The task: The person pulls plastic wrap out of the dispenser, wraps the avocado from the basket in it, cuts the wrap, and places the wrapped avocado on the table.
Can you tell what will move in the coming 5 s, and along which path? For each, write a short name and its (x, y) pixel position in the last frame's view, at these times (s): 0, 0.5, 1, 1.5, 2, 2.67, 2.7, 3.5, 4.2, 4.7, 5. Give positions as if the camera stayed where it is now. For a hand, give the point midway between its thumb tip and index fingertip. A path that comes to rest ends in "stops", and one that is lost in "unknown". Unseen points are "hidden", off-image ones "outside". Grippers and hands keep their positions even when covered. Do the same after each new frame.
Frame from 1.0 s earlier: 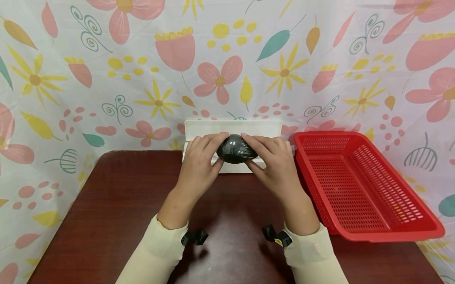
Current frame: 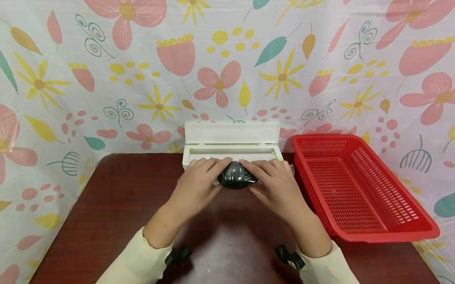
dark green avocado: (236, 175) (236, 188) (235, 197) (235, 202) (234, 204) (235, 204) (235, 204) (236, 200) (232, 195) (236, 191) (236, 189)
clear plastic wrap sheet: (235, 161) (235, 169) (234, 176) (233, 179) (233, 181) (233, 180) (233, 180) (233, 177) (232, 174) stops
left hand: (233, 172) (235, 185) (234, 194) (232, 200) (233, 204) (237, 203) (238, 203) (240, 199) (239, 194) (241, 191) (240, 188)
right hand: (252, 175) (251, 188) (250, 196) (248, 202) (247, 204) (246, 204) (246, 204) (248, 198) (242, 194) (243, 190) (242, 188)

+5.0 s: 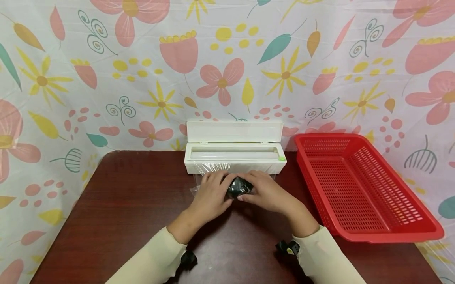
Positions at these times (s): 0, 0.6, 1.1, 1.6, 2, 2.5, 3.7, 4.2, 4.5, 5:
dark green avocado: (238, 188) (234, 184) (236, 180) (236, 177) (234, 173) (234, 170) (235, 161) stops
clear plastic wrap sheet: (235, 170) (234, 168) (235, 167) (235, 165) (235, 163) (234, 162) stops
left hand: (242, 187) (241, 183) (242, 181) (240, 176) (240, 173) (240, 169) (237, 163) (235, 159) stops
right hand: (243, 187) (243, 184) (244, 179) (246, 175) (243, 174) (243, 169) (248, 161) (246, 159) stops

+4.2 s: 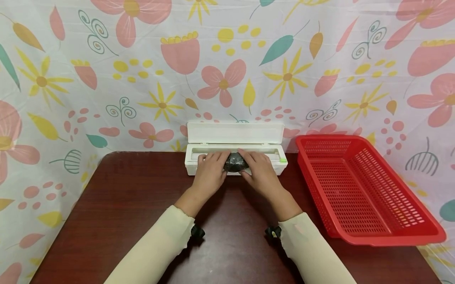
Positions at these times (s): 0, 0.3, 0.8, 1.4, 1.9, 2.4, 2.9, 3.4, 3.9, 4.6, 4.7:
dark green avocado: (235, 163) (235, 163) (235, 160) (235, 156) (236, 152) (236, 149) (236, 149) (237, 151) (237, 163) (236, 186) (235, 188)
clear plastic wrap sheet: (235, 162) (235, 162) (235, 160) (235, 156) (236, 153) (236, 152) (236, 151) (237, 153) (237, 161) (235, 171) (234, 171)
left hand: (236, 161) (236, 161) (236, 158) (237, 154) (237, 151) (237, 148) (236, 147) (236, 149) (236, 162) (236, 187) (235, 189)
right hand: (247, 161) (247, 161) (247, 158) (247, 155) (248, 152) (249, 149) (249, 148) (250, 150) (250, 163) (249, 185) (249, 186)

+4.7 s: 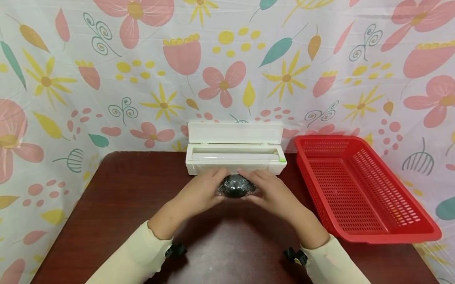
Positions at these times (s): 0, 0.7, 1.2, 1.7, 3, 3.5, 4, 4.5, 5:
clear plastic wrap sheet: (235, 170) (235, 175) (235, 177) (235, 177) (235, 173) (235, 172) (235, 172) (235, 174) (242, 181)
left hand: (235, 188) (236, 193) (237, 194) (236, 194) (237, 184) (238, 180) stops
right hand: (248, 185) (249, 192) (255, 193) (256, 196) (242, 185) (243, 181) (245, 178) (247, 176) (267, 163)

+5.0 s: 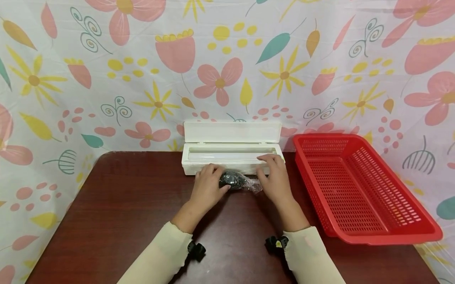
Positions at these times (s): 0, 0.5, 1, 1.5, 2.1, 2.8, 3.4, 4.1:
clear plastic wrap sheet: (240, 181) (240, 182) (216, 181) stops
left hand: (235, 178) (243, 175) (257, 172) (270, 166) (287, 157) (291, 161) (290, 162) (288, 164)
right hand: (265, 163) (282, 157) (286, 157) stops

